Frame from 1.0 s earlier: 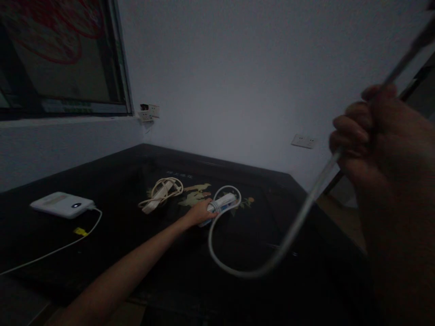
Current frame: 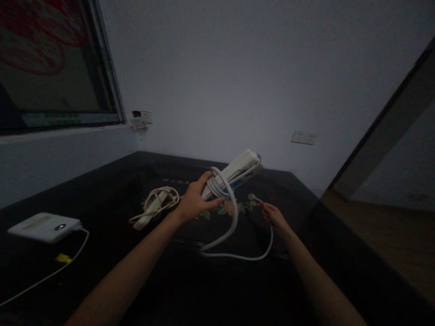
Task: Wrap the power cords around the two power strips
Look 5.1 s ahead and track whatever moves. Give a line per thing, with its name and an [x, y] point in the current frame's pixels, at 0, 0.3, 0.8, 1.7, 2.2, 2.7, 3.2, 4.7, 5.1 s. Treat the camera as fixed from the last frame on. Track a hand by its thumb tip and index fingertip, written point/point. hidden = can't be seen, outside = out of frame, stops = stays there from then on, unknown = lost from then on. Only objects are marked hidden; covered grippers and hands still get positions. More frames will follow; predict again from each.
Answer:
white power strip with blue sockets and cord: [228, 177] [244, 177] [234, 176] [224, 159] [232, 174] [232, 176] [232, 173] [237, 172] [235, 169]
left hand: [223, 199]/[218, 176] [236, 197]/[234, 174] [228, 190]/[224, 173] [222, 178]/[218, 164] [226, 174]/[226, 168] [224, 173]/[226, 175] [228, 173]/[225, 172] [232, 180]/[228, 170] [231, 179]/[224, 165]
right hand: [260, 203]/[258, 207] [256, 207]/[254, 211] [260, 201]/[257, 202] [238, 201]/[229, 204] [246, 189]/[243, 196] [248, 187]/[239, 183] [248, 186]/[239, 183] [251, 186]/[245, 181] [249, 188]/[238, 180]

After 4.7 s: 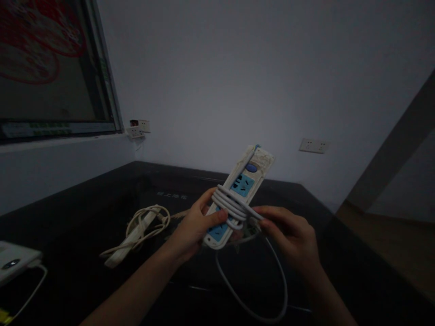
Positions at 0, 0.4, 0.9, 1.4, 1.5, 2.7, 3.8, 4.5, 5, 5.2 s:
white power strip with blue sockets and cord: [239, 197] [236, 193] [241, 198] [240, 200] [238, 199] [256, 264] [244, 241] [232, 212] [233, 198] [237, 201]
left hand: [231, 211]/[227, 192] [230, 208]/[221, 184] [231, 211]/[222, 187] [221, 211]/[224, 188] [222, 207]/[223, 186] [231, 277]/[246, 239] [228, 256]/[241, 225] [219, 228]/[226, 202] [227, 222]/[225, 192] [231, 227]/[229, 194]
right hand: [260, 219]/[250, 211] [256, 223]/[240, 211] [259, 215]/[255, 215] [274, 227]/[271, 247] [271, 228]/[269, 246] [260, 236]/[263, 235] [247, 232]/[248, 235] [249, 236]/[234, 222] [247, 221]/[244, 231] [251, 219]/[253, 235]

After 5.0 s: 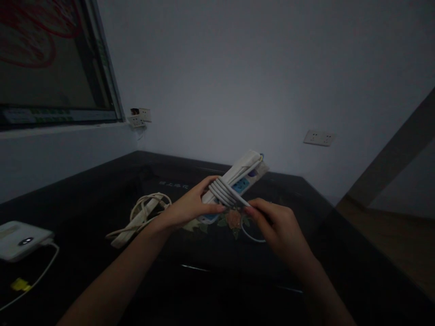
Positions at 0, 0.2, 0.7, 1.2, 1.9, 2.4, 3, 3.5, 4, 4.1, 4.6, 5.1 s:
white power strip with blue sockets and cord: [232, 187] [236, 189] [237, 192] [246, 211] [258, 241] [267, 304] [236, 255] [228, 215] [235, 208] [235, 205] [232, 185] [233, 187]
left hand: [226, 209]/[225, 181] [229, 214]/[229, 183] [227, 210]/[234, 186] [226, 209]/[243, 195] [229, 247]/[249, 214] [227, 313]/[260, 263] unknown
right hand: [245, 208]/[242, 218] [249, 207]/[251, 222] [259, 209]/[261, 232] [270, 232]/[255, 238] [253, 259]/[247, 242] [255, 267]/[254, 268] [237, 224]/[236, 225] [237, 210]/[231, 209] [237, 209]/[227, 207] [236, 211]/[225, 207] [251, 198]/[247, 215] [253, 203]/[255, 218]

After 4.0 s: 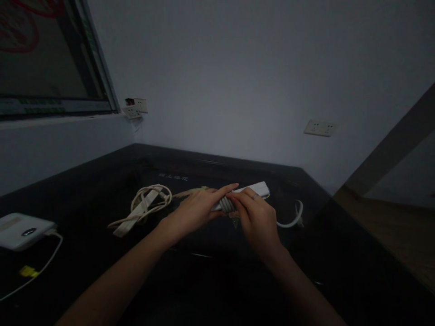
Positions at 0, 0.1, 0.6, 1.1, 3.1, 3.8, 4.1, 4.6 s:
white power strip with blue sockets and cord: [235, 197] [234, 194] [231, 174] [232, 176] [238, 218] [245, 207] [248, 196] [248, 190]
left hand: [223, 214]/[235, 186] [224, 212]/[235, 186] [230, 197]/[225, 168] [231, 192]/[224, 170] [228, 237]/[238, 208] [247, 234]/[248, 199] [249, 224]/[246, 189] [247, 218]/[241, 178]
right hand: [236, 198]/[226, 197] [235, 200]/[224, 196] [250, 186]/[246, 203] [252, 191]/[254, 206] [238, 205]/[236, 210] [247, 196]/[246, 200] [253, 194]/[243, 189] [253, 195]/[240, 187]

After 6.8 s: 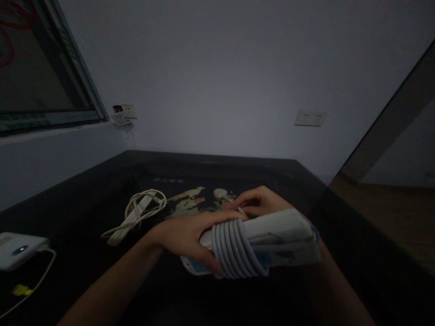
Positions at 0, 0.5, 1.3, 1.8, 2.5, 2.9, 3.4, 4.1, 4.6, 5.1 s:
white power strip with blue sockets and cord: [248, 244] [245, 242] [233, 210] [231, 205] [214, 184] [214, 188] [220, 192] [218, 191] [222, 186] [228, 189]
left hand: [223, 272]/[248, 220] [228, 270]/[240, 224] [231, 231]/[238, 196] [233, 222]/[234, 187] [213, 185]/[208, 162] [214, 186]/[206, 161] [223, 196]/[216, 162] [222, 197]/[217, 164] [225, 205]/[220, 170] [229, 210]/[225, 181]

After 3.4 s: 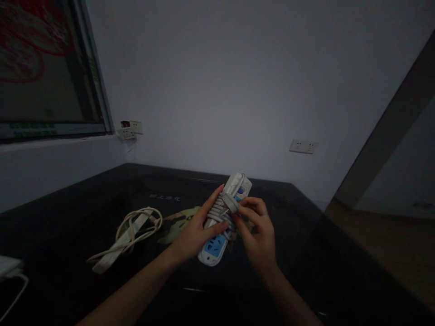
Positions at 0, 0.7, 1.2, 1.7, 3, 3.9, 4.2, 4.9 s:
white power strip with blue sockets and cord: [225, 217] [223, 216] [226, 211] [232, 214] [226, 226] [224, 223] stops
left hand: [229, 222]/[222, 187] [227, 223]/[222, 188] [228, 231]/[224, 194] [232, 237]/[228, 205] [231, 223]/[228, 209] [231, 223]/[223, 196] stops
right hand: [237, 212]/[230, 206] [239, 210]/[231, 203] [236, 212]/[232, 214] [238, 220]/[233, 224] [242, 205]/[236, 201] [240, 204]/[235, 201] [239, 206]/[233, 201] [242, 204]/[236, 197]

